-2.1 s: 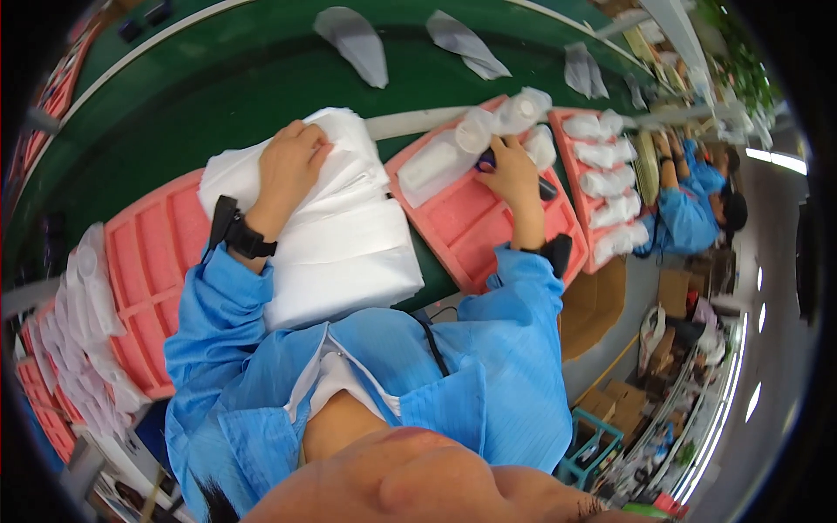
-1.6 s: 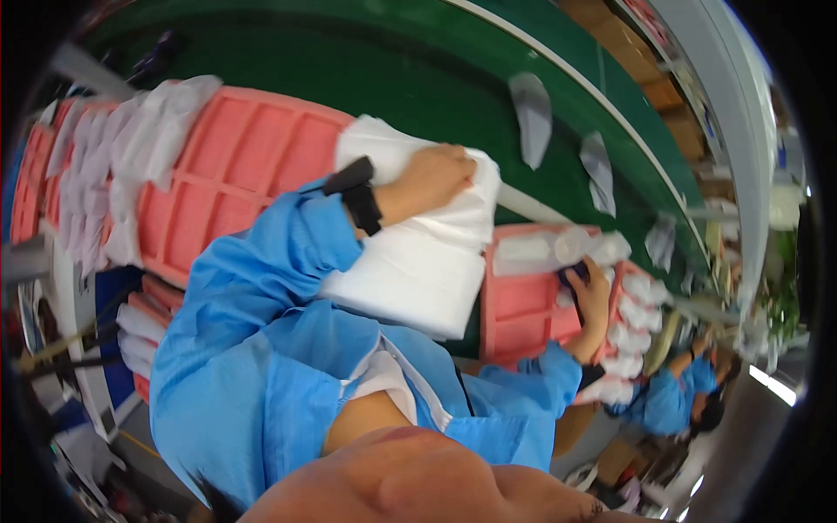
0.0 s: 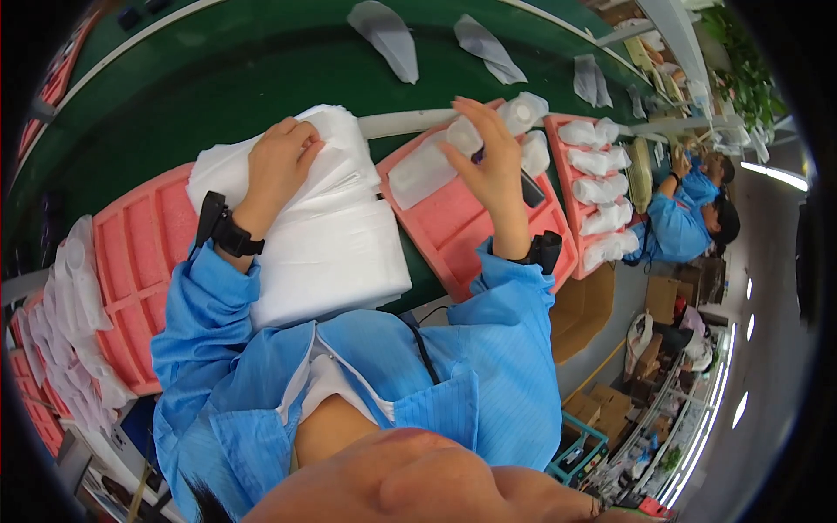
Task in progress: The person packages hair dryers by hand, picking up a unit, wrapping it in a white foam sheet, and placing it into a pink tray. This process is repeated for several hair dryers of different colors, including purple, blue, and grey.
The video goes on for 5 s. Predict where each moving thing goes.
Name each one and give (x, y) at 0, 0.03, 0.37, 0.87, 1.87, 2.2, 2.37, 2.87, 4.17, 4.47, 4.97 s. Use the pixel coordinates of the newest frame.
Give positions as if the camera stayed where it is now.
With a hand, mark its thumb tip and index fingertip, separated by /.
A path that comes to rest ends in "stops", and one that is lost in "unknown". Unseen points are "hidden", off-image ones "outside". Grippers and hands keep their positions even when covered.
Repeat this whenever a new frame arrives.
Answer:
dark purple handheld dryer: (521, 182) (521, 182) (521, 182) (521, 182) (510, 168) (511, 171) (516, 159) (513, 163) stops
dark purple handheld dryer: hidden hidden hidden hidden hidden hidden hidden hidden (67, 196) (67, 196) (108, 159)
right hand: (453, 144)/(471, 104) (435, 141)/(449, 100) (323, 104)/(321, 70) (487, 142)/(502, 109) (481, 169)/(498, 137) (482, 167)/(497, 137) (484, 166)/(493, 138) (484, 174)/(501, 134) (351, 151)/(342, 131) (352, 101)/(343, 83) (332, 127)/(320, 95)

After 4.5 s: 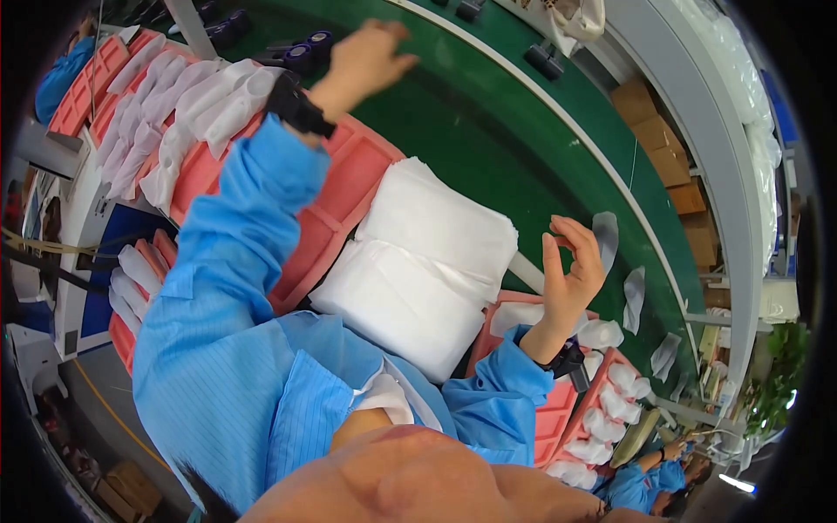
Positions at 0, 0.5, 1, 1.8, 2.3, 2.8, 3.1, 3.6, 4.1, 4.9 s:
dark purple handheld dryer: (314, 44) (362, 71) (575, 252) (602, 262) (575, 268) (551, 246) (564, 243) (553, 234) (544, 212) (535, 180)
white foam sleeve: hidden hidden hidden (471, 237) (492, 232) (518, 209) (538, 225) (532, 223) (538, 212) (542, 183)
left hand: (406, 63)/(396, 41) (371, 93)/(362, 51) (518, 241)/(536, 184) (480, 236)/(475, 224) (496, 220)/(493, 218) (496, 240)/(508, 227) (495, 260)/(521, 246) (488, 244)/(510, 205) (504, 229)/(502, 216) (512, 196)/(507, 180)
right hand: (544, 240)/(552, 225) (513, 239)/(529, 215) (528, 241)/(563, 217) (561, 270)/(591, 236) (552, 294)/(578, 253) (486, 250)/(522, 203) (502, 240)/(553, 213) (463, 252)/(496, 219) (484, 239)/(511, 214) (501, 210)/(523, 195)

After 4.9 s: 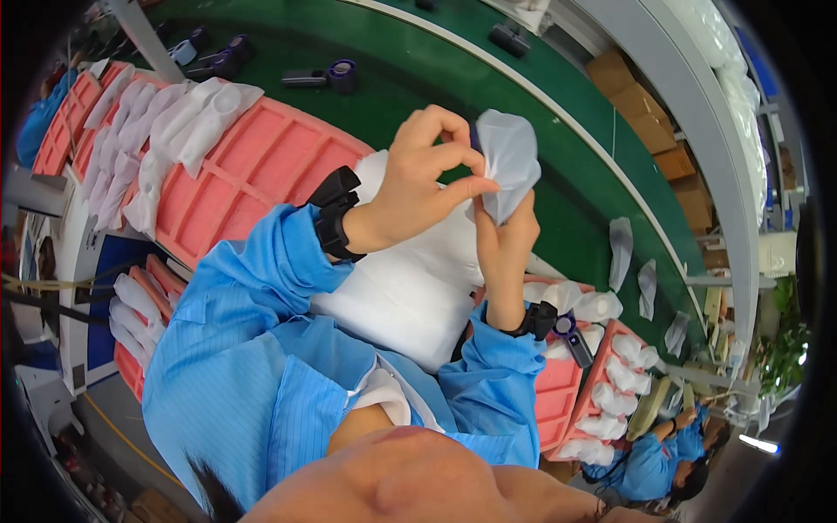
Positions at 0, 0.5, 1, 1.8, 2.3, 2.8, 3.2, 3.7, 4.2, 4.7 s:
dark purple handheld dryer: (500, 160) (517, 156) (572, 200) stops
dark purple handheld dryer: (324, 76) (329, 78) (464, 165) (565, 226) (469, 187) (488, 181) (485, 167) (474, 156) (467, 157) (548, 183)
dark purple handheld dryer: (225, 59) (225, 59) (225, 59) (225, 59) (225, 59) (225, 59) (225, 59) (225, 59) (225, 59) (268, 68)
white foam sleeve: (506, 162) (517, 158) (572, 200) stops
white foam sleeve: hidden hidden hidden (455, 216) (453, 139) (476, 161) (477, 161) (480, 153) (467, 157) (549, 183)
left hand: (484, 179)/(476, 163) (387, 75)/(373, 50) (454, 180)/(464, 138) (465, 213)/(458, 207) (453, 148)/(457, 150) (470, 212)/(482, 205) (468, 194)/(489, 164) (457, 161)/(454, 124) (440, 127)/(435, 118) (291, 83)/(270, 63)
right hand: (478, 194)/(500, 177) (504, 189)/(521, 175) (451, 188)/(482, 151) (546, 243)/(576, 205) (459, 208)/(479, 150) (467, 190)/(501, 146) (459, 188)/(506, 156) (455, 193)/(475, 165) (456, 202)/(467, 173) (511, 182)/(535, 157)

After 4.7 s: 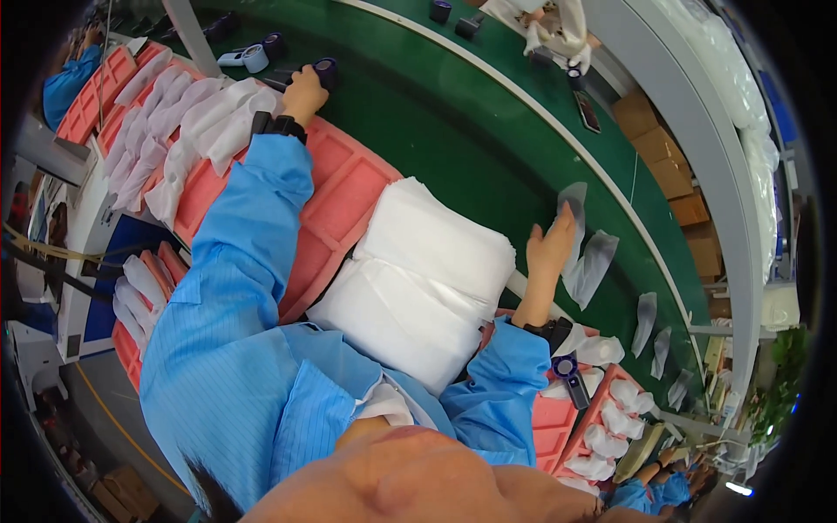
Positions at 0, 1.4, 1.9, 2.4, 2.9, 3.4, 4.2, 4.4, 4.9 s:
dark purple handheld dryer: (572, 229) (606, 264) stops
dark purple handheld dryer: (311, 75) (591, 272) (513, 229) (541, 221) (508, 190) (464, 203) (588, 258) stops
dark purple handheld dryer: hidden (360, 89) (360, 89) (360, 89) (360, 89) (360, 89) (520, 208) (563, 218) (567, 262)
white foam sleeve: (572, 229) (606, 264) stops
white foam sleeve: hidden (499, 244) (511, 194) (526, 212) (515, 192) (467, 202) (588, 258) stops
left hand: (332, 93)/(313, 69) (486, 235)/(481, 236) (477, 192)/(478, 189) (489, 252)/(507, 218) (478, 216)/(484, 176) (458, 150)/(449, 137) (503, 231)/(509, 195) (473, 260)/(475, 242) (482, 229)/(476, 228)
right hand: (536, 224)/(562, 202) (566, 287)/(597, 249) (468, 241)/(509, 186) (486, 231)/(545, 196) (482, 236)/(506, 204) (479, 248)/(488, 223) (502, 216)/(532, 191) (545, 225)/(577, 209) (551, 286)/(576, 243)

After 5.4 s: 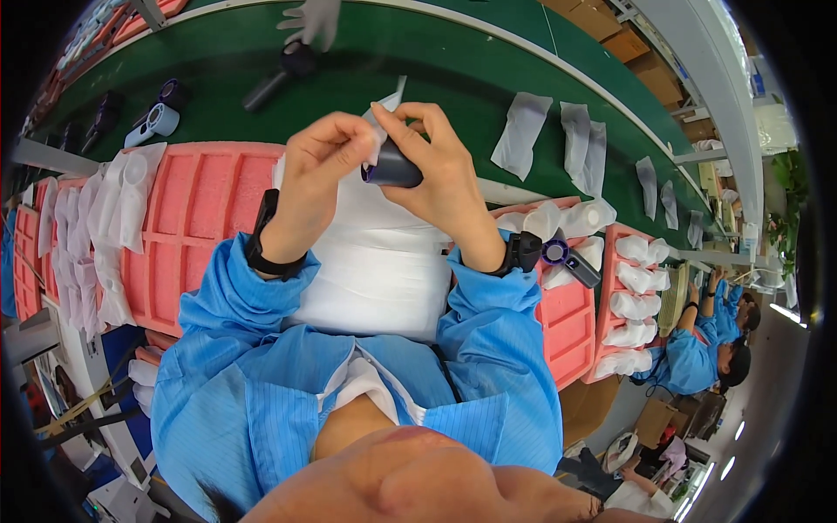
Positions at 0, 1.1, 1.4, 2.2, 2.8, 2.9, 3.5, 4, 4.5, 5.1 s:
dark purple handheld dryer: (394, 161) (350, 115) (360, 117) (537, 134) stops
dark purple handheld dryer: (284, 72) (284, 72) (284, 72) (458, 121) (499, 127) (500, 127) (494, 148) (405, 152) (402, 127) (345, 158)
white foam sleeve: (382, 118) (361, 108) (361, 117) (537, 134) stops
white foam sleeve: hidden hidden hidden hidden hidden hidden (399, 163) (385, 112) (394, 120) (352, 139)
left hand: (368, 142)/(370, 137) (363, 144)/(341, 120) (311, 61)/(304, 58) (376, 112)/(365, 108) (417, 186)/(408, 176) (422, 188)/(410, 179) (393, 142)/(392, 148) (370, 142)/(374, 132) (394, 167)/(408, 125) (366, 182)/(355, 127)
right hand: (391, 182)/(373, 113) (398, 150)/(405, 117) (394, 159)/(397, 128) (457, 134)/(474, 95) (487, 141)/(512, 103) (489, 144)/(513, 106) (487, 166)/(506, 117) (389, 161)/(395, 95) (386, 157)/(413, 98) (376, 194)/(365, 145)

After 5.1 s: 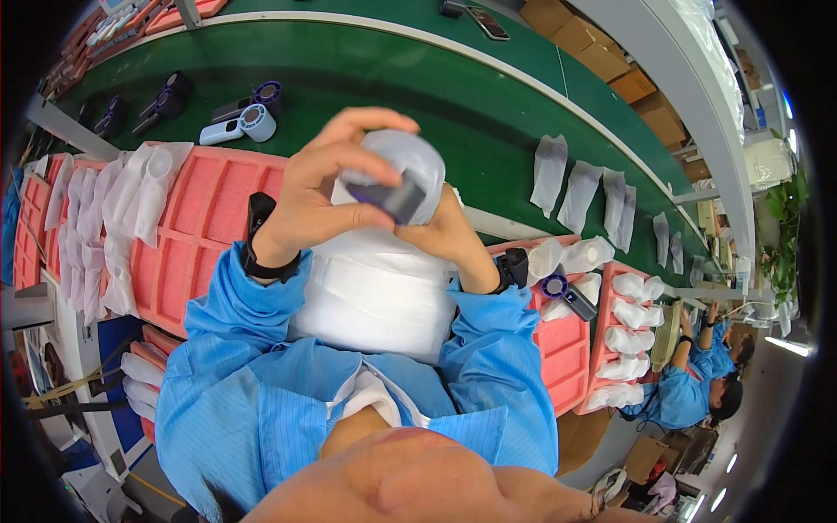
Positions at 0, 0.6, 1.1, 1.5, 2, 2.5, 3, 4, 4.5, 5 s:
dark purple handheld dryer: (395, 183) (417, 140) (462, 134) (522, 166) stops
light blue handheld dryer: (242, 126) (242, 126) (252, 128) (399, 149) (508, 153) (493, 183) (416, 170) (401, 175) (385, 184) (410, 165)
white foam sleeve: (399, 167) (413, 137) (462, 134) (522, 166) stops
white foam sleeve: hidden hidden hidden hidden hidden (404, 191) (384, 137) (390, 155) (370, 162) (373, 184)
left hand: (398, 208)/(396, 156) (394, 166)/(376, 160) (284, 134)/(263, 107) (423, 192)/(418, 131) (428, 215)/(420, 204) (408, 175)/(406, 181) (383, 162)/(389, 154) (387, 158)/(382, 126) (385, 156)/(383, 132) (376, 144)/(384, 139)
right hand: (397, 221)/(393, 173) (421, 176)/(437, 152) (462, 155)/(484, 131) (405, 174)/(427, 131) (497, 167)/(529, 137) (497, 207)/(510, 162) (417, 197)/(423, 135) (393, 193)/(414, 139) (370, 207)/(389, 159) (391, 195)/(419, 139)

